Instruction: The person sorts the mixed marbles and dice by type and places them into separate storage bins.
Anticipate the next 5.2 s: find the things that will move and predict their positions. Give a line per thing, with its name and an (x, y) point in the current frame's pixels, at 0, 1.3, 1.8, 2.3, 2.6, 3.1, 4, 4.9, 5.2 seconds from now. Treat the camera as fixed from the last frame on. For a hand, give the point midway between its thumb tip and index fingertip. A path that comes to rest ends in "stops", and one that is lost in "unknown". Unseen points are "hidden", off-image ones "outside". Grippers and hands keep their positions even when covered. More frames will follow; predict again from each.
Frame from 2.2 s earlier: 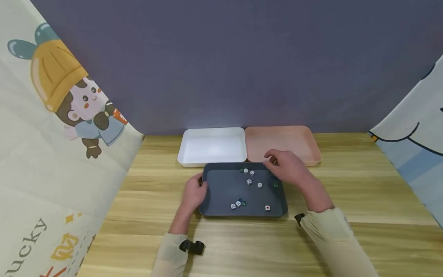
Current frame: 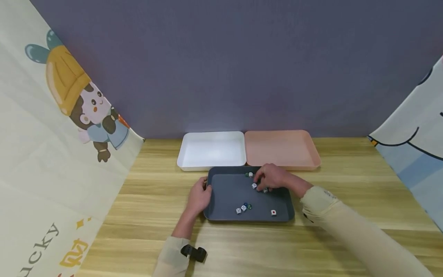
white die: (254, 185) (249, 181) (254, 177) (254, 147) (253, 133) (253, 133) (249, 138) stops
right hand: (258, 188) (252, 184) (257, 179) (256, 150) (255, 134) (257, 138) (252, 142) (253, 140) (256, 135)

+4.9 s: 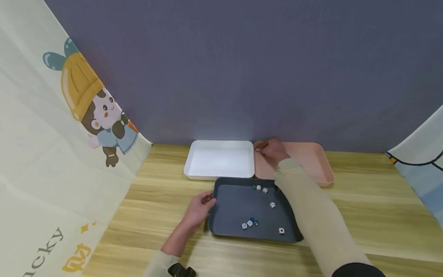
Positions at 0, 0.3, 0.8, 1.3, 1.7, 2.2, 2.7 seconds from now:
white die: (244, 225) (244, 225) (244, 225) (244, 225) (244, 225) (243, 224) (240, 210)
right hand: (261, 150) (265, 146) (263, 154) (245, 208) (248, 227) (245, 229) (242, 216)

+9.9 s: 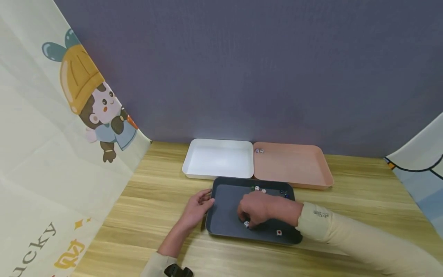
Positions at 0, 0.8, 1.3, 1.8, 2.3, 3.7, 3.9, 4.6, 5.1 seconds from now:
white die: (246, 223) (244, 204) (249, 193) (254, 177) (266, 157) (269, 146) (269, 148) (266, 152) (266, 153)
right hand: (249, 227) (247, 209) (251, 198) (255, 181) (269, 161) (271, 147) (272, 150) (274, 156) (272, 158)

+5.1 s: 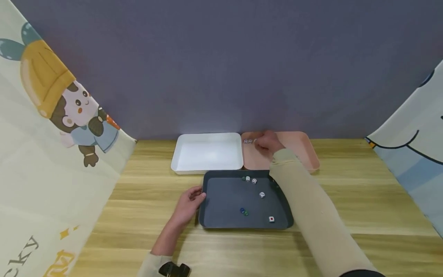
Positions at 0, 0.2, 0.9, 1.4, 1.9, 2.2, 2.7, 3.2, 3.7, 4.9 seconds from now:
right hand: (262, 146) (257, 145) (255, 145) (260, 145) (251, 143) (244, 157) (247, 171) (248, 178) (250, 181) (248, 186)

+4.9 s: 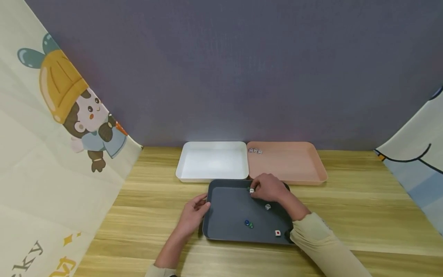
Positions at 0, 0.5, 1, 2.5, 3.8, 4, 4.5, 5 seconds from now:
white die: (252, 190) (248, 180) (253, 163) (266, 144) (265, 151) stops
right hand: (253, 195) (249, 184) (254, 167) (272, 149) (272, 156) (272, 153) (263, 156) (263, 179)

